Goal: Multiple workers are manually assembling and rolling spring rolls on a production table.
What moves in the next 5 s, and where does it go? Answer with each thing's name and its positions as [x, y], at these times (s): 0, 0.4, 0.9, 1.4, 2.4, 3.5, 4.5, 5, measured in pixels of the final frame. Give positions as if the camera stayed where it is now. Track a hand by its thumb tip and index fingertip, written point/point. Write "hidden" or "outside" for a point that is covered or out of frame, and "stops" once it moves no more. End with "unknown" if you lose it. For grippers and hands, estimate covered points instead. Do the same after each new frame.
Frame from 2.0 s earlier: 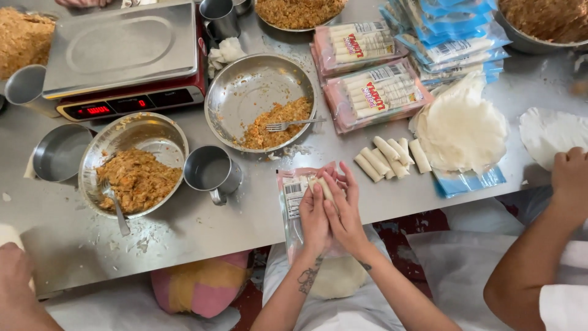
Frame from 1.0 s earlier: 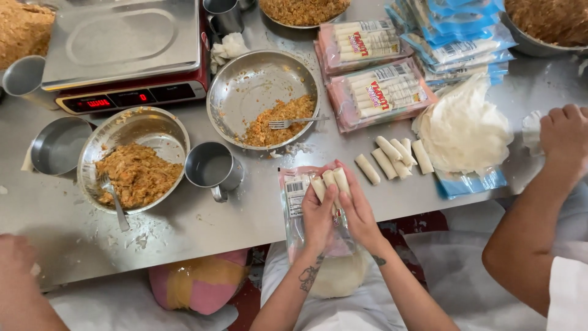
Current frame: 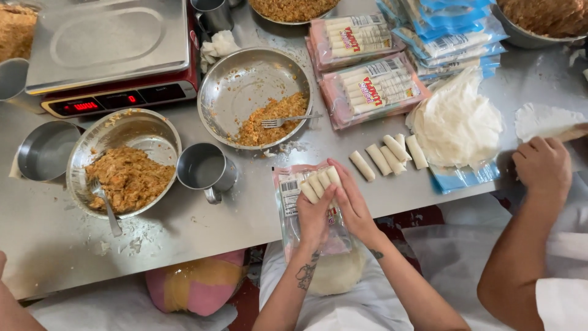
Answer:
bunch of spring rolls: [321, 183] [316, 186] [328, 180] [323, 190] [324, 190] [337, 192] [397, 185] [410, 213]
left hand: [334, 185]/[325, 176] [323, 184]/[314, 174] [338, 181]/[322, 168] [337, 192]/[320, 182] [333, 193]/[320, 181] [344, 191]/[334, 185] [304, 261]/[301, 225] [345, 243]/[342, 236]
right hand: [337, 187]/[330, 161] [391, 146]/[398, 137] [346, 179]/[342, 151] [363, 170]/[358, 149] [387, 159]/[381, 155] [364, 182]/[352, 163] [390, 204]/[417, 169] [411, 239]/[424, 197]

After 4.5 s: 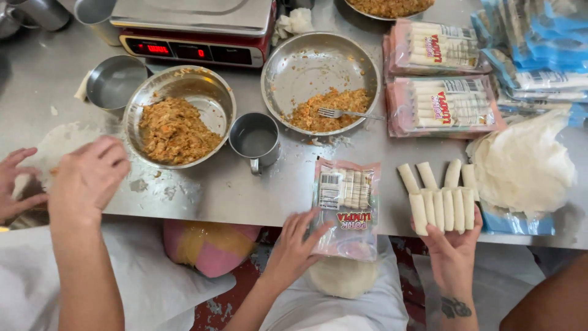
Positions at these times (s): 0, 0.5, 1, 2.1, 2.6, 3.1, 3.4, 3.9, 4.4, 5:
pink lumpia packet: [346, 207] [355, 206] [356, 202] [357, 204] [358, 205] [358, 207] [353, 196] [355, 202] [353, 199] [247, 1]
bunch of spring rolls: [443, 211] [445, 243] [385, 297] [393, 252] [372, 226] [370, 229] [362, 213] [359, 218] [361, 214] [262, 7]
left hand: [321, 257]/[331, 221] [371, 252]/[370, 245] [373, 252]/[379, 250] [386, 252]/[394, 253] [392, 251]/[395, 249] [387, 258]/[394, 259] [391, 248]/[393, 234] [348, 197]/[342, 174] [313, 186]/[309, 170] [290, 188]/[284, 180]
right hand: [430, 228]/[470, 200] [440, 269]/[464, 230] [397, 319]/[387, 267] [381, 275]/[408, 244] [377, 242]/[391, 214] [375, 249]/[389, 221] [369, 226]/[381, 202] [371, 238]/[388, 216] [388, 231]/[375, 216] outside

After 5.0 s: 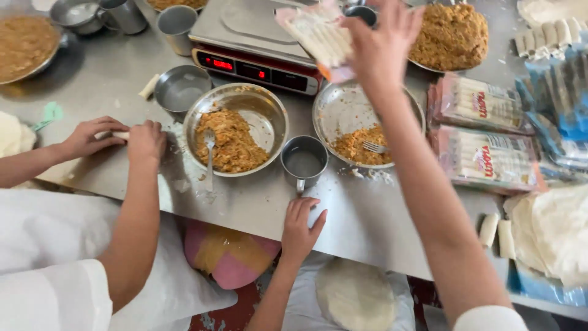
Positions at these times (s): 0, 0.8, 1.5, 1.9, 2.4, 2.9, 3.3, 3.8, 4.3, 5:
pink lumpia packet: [317, 39] [300, 41] [353, 68] [487, 68] [496, 100] stops
bunch of spring rolls: [329, 46] [307, 52] hidden hidden hidden hidden hidden hidden hidden hidden
thin white spring roll wrapper: hidden hidden hidden hidden hidden [349, 296] [356, 300] [368, 267] [349, 238] [369, 239]
left hand: [326, 211]/[320, 203] [329, 212]/[321, 204] [328, 213]/[320, 206] [327, 215]/[321, 209] [321, 215]/[317, 211] [372, 307]/[363, 308] [378, 305]/[371, 308] [362, 253]/[364, 249] [343, 220]/[351, 204] [372, 240]/[361, 206]
right hand: [343, 35]/[345, 21] [325, 69]/[336, 28] [387, 24]/[389, 35] [507, 72]/[511, 80] [431, 137]/[434, 131] [389, 303]/[389, 299] [369, 321]/[383, 291] [400, 271]/[410, 267] [384, 218]/[386, 212] [399, 233]/[412, 211]

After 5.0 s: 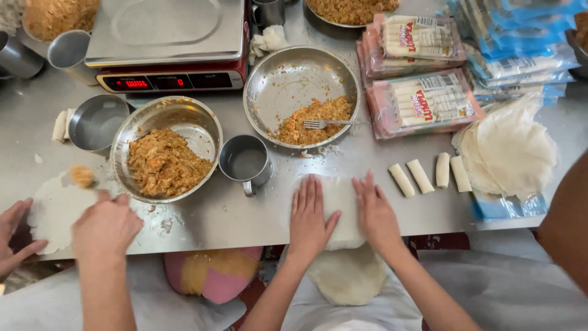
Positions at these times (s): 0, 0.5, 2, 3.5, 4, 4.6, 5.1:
metal fork: [332, 123] [332, 123] [329, 118] [344, 220] [345, 221] [331, 143] [349, 168]
thin white spring roll wrapper: [338, 210] [331, 204] [333, 208] [329, 207] [329, 206] [328, 197] [330, 201]
left hand: [339, 211]/[320, 182] [346, 220]/[337, 208] [309, 157]/[310, 142] [318, 225]/[287, 189] [326, 240]/[325, 211] [336, 220]/[328, 199] [334, 231]/[330, 206]
right hand: [361, 197]/[368, 172] [212, 180]/[237, 168] [345, 122]/[330, 117] [358, 223]/[347, 226] [347, 219]/[345, 219] [332, 213]/[323, 191] [346, 173]/[338, 171]

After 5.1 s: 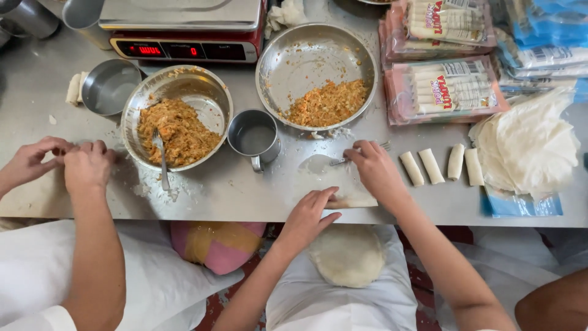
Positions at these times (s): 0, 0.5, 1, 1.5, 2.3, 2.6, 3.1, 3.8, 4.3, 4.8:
metal fork: [360, 154] [345, 111] [337, 119] stops
thin white spring roll wrapper: [338, 187] [338, 185] [335, 190] [334, 184] [334, 182] [333, 179] [333, 172] [331, 165] [338, 190] [345, 208]
left hand: [339, 215]/[337, 190] [329, 202]/[326, 180] [323, 214]/[329, 189] [321, 192]/[326, 186] [343, 209]/[338, 196] [333, 205]/[332, 188] [334, 192]/[334, 176] [326, 167]/[328, 162] [337, 196]/[338, 191] [337, 213]/[337, 191]
right hand: [357, 160]/[349, 157] [337, 114]/[340, 112] [351, 211]/[349, 199] [350, 188]/[351, 191] [344, 198]/[345, 194] [333, 199]/[333, 189] [335, 190]/[335, 177] [342, 167]/[337, 163] [344, 195]/[341, 188] [344, 217]/[344, 188]

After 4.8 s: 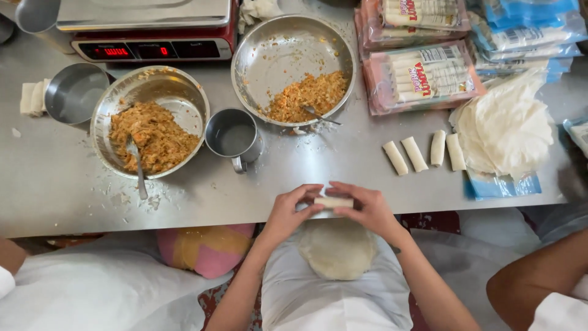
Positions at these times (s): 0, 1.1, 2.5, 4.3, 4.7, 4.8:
thin white spring roll wrapper: [334, 202] [404, 149] stops
thin white spring roll wrapper: [337, 247] [341, 252] [346, 244] [313, 250] [311, 248] [306, 246]
left hand: [325, 209]/[324, 187] [352, 251]/[351, 250] [332, 233]/[331, 229] [315, 270]/[319, 264] [305, 258]/[308, 234] [310, 249]/[304, 227]
right hand: [333, 213]/[331, 184] [374, 244]/[368, 244] [367, 253]/[374, 247] [352, 235]/[357, 229] [321, 258]/[318, 227] [312, 253]/[312, 236]

